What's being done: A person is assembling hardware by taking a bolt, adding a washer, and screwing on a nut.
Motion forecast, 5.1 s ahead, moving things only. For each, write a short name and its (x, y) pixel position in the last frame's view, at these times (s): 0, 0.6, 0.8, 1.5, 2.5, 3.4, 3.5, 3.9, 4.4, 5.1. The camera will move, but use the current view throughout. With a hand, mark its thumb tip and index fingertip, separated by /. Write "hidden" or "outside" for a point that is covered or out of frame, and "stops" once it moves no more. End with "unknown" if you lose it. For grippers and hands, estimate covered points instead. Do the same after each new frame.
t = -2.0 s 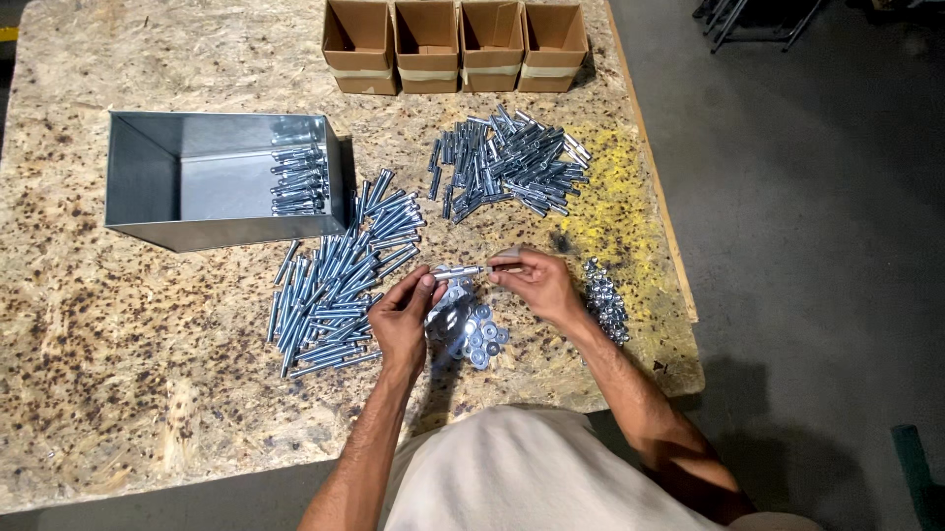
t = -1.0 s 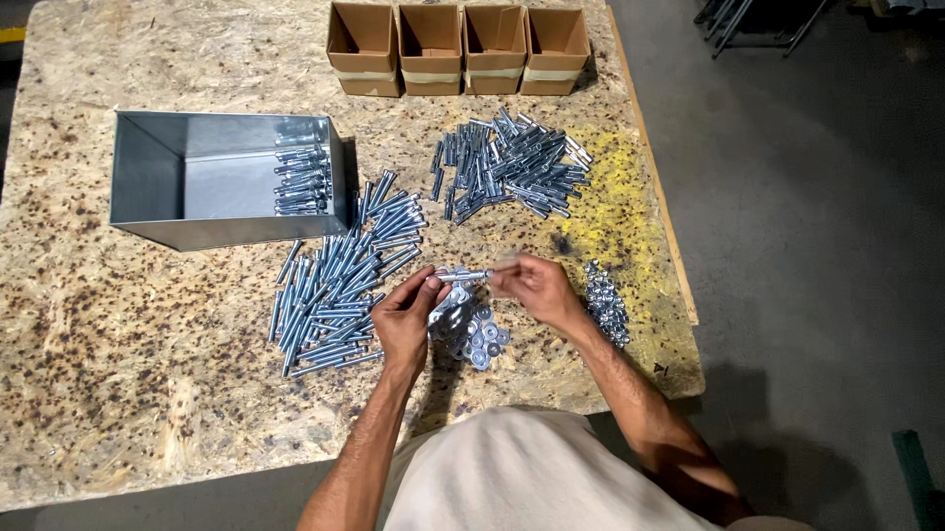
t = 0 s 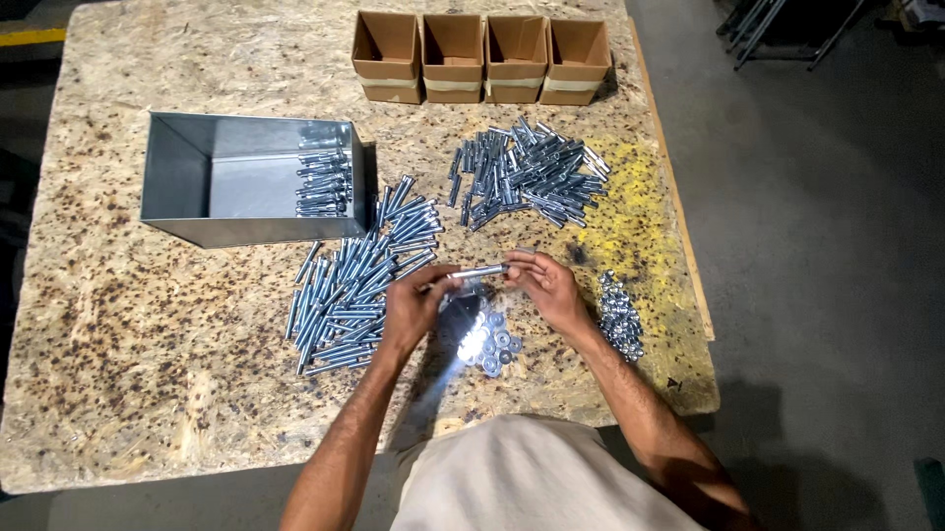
steel bolt with sleeve, washer and nut: (477, 271) (307, 155) (318, 169) (315, 162) hidden hidden hidden hidden hidden hidden
steel anchor bolt: hidden hidden hidden hidden hidden hidden hidden hidden (406, 249) (488, 318)
left hand: (462, 284)/(461, 271) (281, 158)/(280, 151) (298, 166)/(294, 163) (302, 165)/(301, 158) (413, 243)/(416, 247) (425, 277)/(436, 236) (428, 272)/(437, 257) (407, 291)/(412, 283) (407, 267)/(410, 263) (485, 325)/(487, 317)
right hand: (514, 273)/(511, 255) (558, 273)/(552, 266) (558, 268)/(551, 262) (553, 270)/(548, 259) (550, 320)/(541, 305) (552, 317)/(545, 304) (549, 318)/(541, 304) (545, 313)/(539, 300) (547, 312)/(540, 300) (551, 218)/(559, 202)

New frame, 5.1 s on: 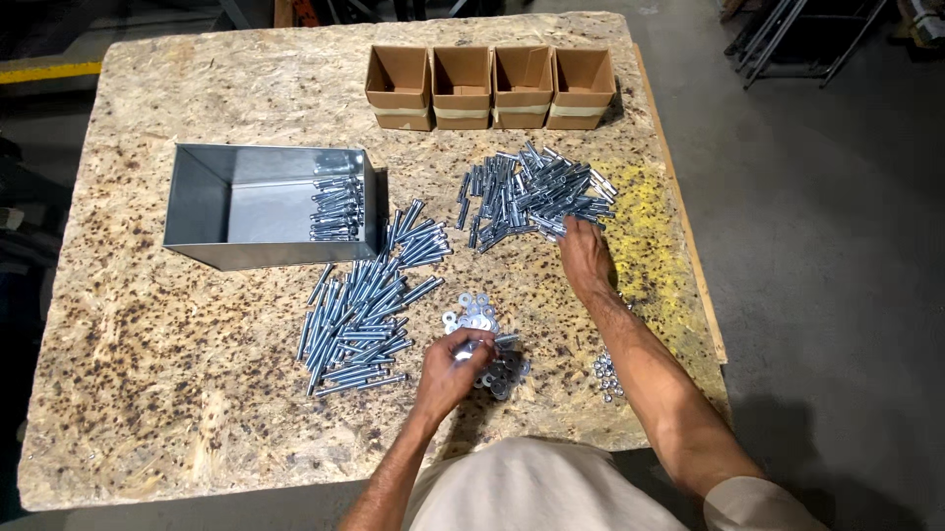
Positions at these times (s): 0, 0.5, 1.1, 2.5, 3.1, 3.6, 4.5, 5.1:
steel anchor bolt: (495, 341) (491, 339) (491, 337) (499, 306) (495, 309) stops
slotted metal sleeve: hidden (546, 232) (545, 303) stops
left hand: (492, 347)/(494, 340) (488, 344)/(493, 336) (486, 345)/(492, 337) (492, 318)/(466, 290) (480, 314)/(466, 294) (467, 313)/(471, 300) stops
right hand: (559, 240)/(566, 224) (549, 251)/(552, 240) (555, 248)/(547, 244) (512, 310)/(514, 288) (502, 316)/(504, 290) (510, 319)/(516, 293) (500, 319)/(508, 299) (502, 316)/(508, 286)

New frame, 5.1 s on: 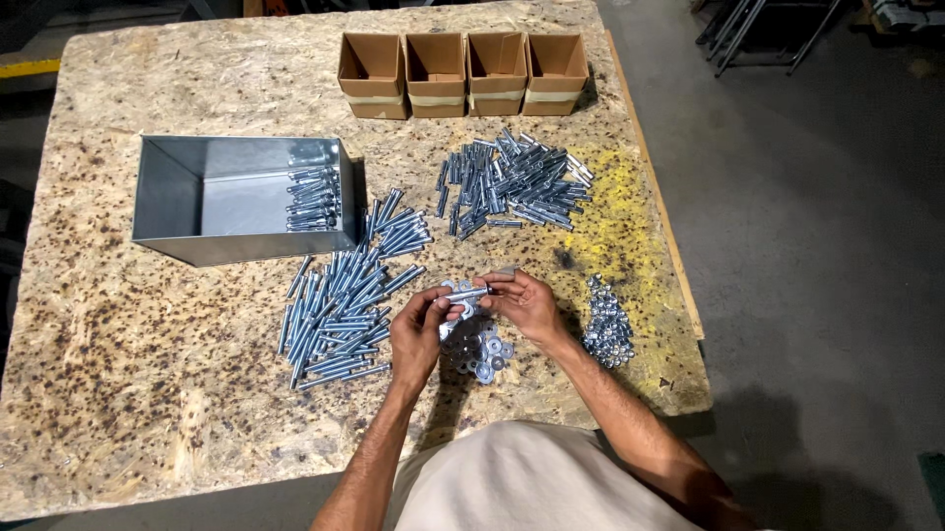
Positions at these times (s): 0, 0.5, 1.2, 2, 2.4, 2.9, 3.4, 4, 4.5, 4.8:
right hand: (481, 302)/(486, 272) (481, 306)/(487, 273) (594, 284)/(600, 279) (588, 271)/(589, 256) (512, 285)/(512, 263) (498, 297)/(497, 279) (504, 284)/(501, 274) (503, 283)/(504, 300) (499, 295)/(503, 279) (500, 291)/(499, 277)

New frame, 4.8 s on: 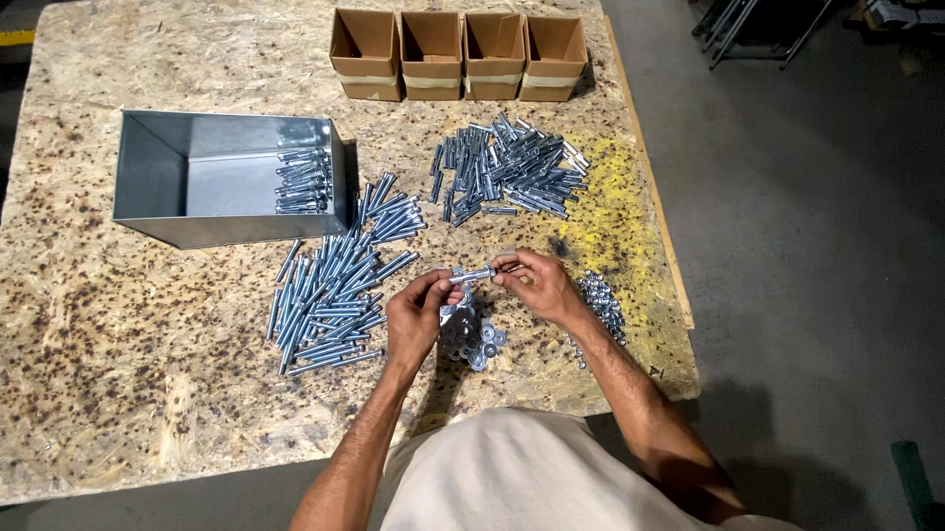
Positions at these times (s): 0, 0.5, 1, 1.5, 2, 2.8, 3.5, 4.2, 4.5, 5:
steel anchor bolt: (471, 276) (469, 274) (468, 278) (250, 164) (275, 191) hidden hidden hidden hidden hidden
steel anchor bolt: hidden hidden hidden hidden hidden (402, 235) (415, 247) (461, 265) (476, 271) (504, 267)
slotted metal sleeve: (503, 269) (503, 269) (503, 269) (503, 269) (503, 269) (519, 264) (537, 264) (509, 279) (513, 289) (520, 269)
left hand: (443, 283)/(448, 274) (452, 288)/(449, 264) (452, 286)/(452, 271) (247, 171)/(243, 161) (257, 189)/(248, 189) (398, 261)/(409, 257) (422, 236)/(423, 227) (436, 250)/(430, 237) (449, 252)/(443, 238) (483, 274)/(479, 256)
right hand: (497, 279)/(496, 264) (501, 271)/(499, 262) (513, 264)/(502, 271) (538, 280)/(534, 279) (528, 282)/(531, 269) (519, 279)/(528, 268) (524, 282)/(543, 242) (514, 297)/(517, 266) (506, 304)/(503, 275) (505, 276)/(520, 245)

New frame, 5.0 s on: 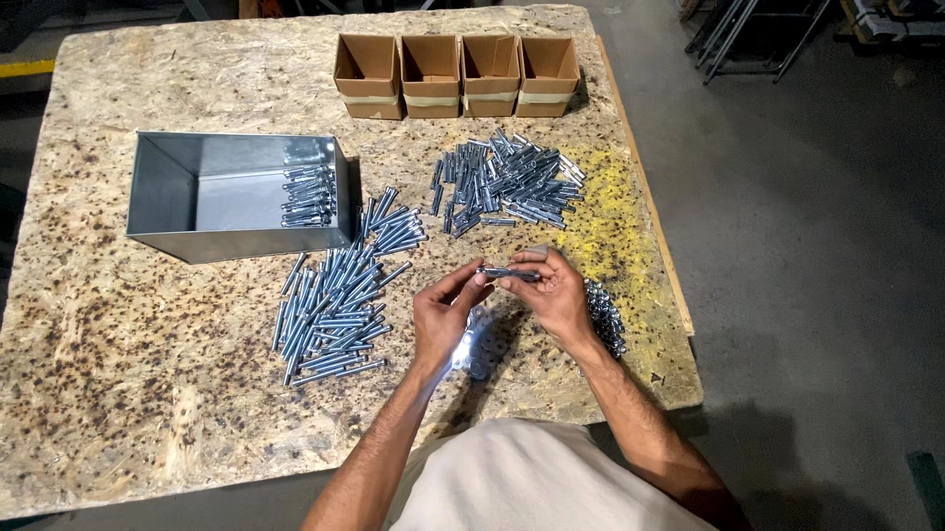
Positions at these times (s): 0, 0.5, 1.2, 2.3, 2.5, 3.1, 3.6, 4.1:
steel anchor bolt: (505, 273) (501, 266) (483, 262) (460, 267) (458, 268) (464, 264) (468, 263) (475, 267)
slotted metal sleeve: (520, 274) (511, 266) (491, 262) (466, 265) (464, 266) (469, 262) (472, 262) (479, 265)
flat steel washer: hidden hidden hidden hidden (489, 325) (496, 265) stops
left hand: (484, 280)/(480, 263) (484, 276)/(471, 258) (462, 276)/(451, 259) (438, 279)/(426, 264) (437, 279)/(425, 265) (443, 277)/(430, 264) (447, 277)/(434, 262) (451, 278)/(440, 263)
right hand: (506, 281)/(520, 252) (501, 280)/(521, 243) (526, 271)/(530, 246) (510, 322)/(513, 313) (486, 330)/(495, 317) (496, 278)/(507, 272) (494, 270)/(506, 265) (497, 274)/(509, 237)

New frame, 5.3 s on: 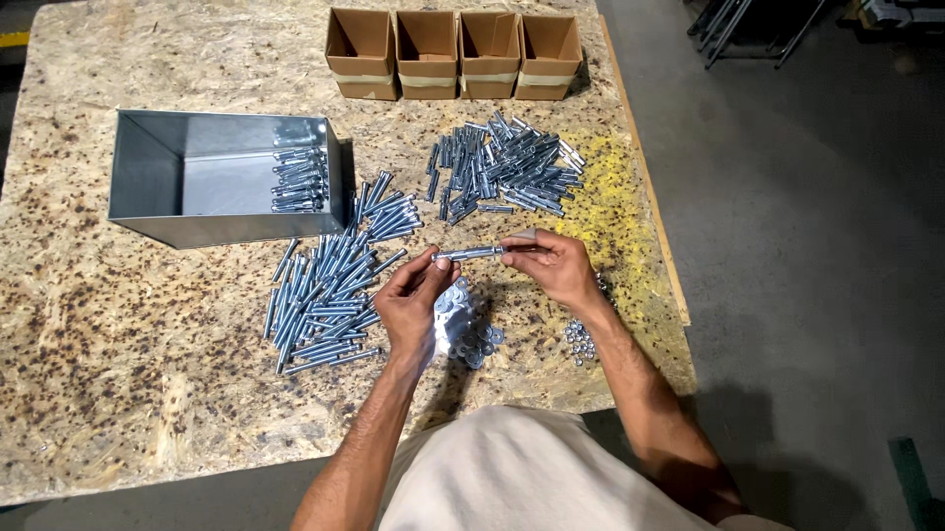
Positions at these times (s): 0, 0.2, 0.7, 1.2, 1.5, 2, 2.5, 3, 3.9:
right hand: (506, 260)/(506, 240) (503, 261)/(503, 241) (509, 245)/(506, 272) (508, 263)/(504, 251) (501, 268)/(504, 236) (510, 253)/(509, 240) (502, 255)/(503, 235) (512, 257)/(508, 249) (511, 255)/(506, 258)

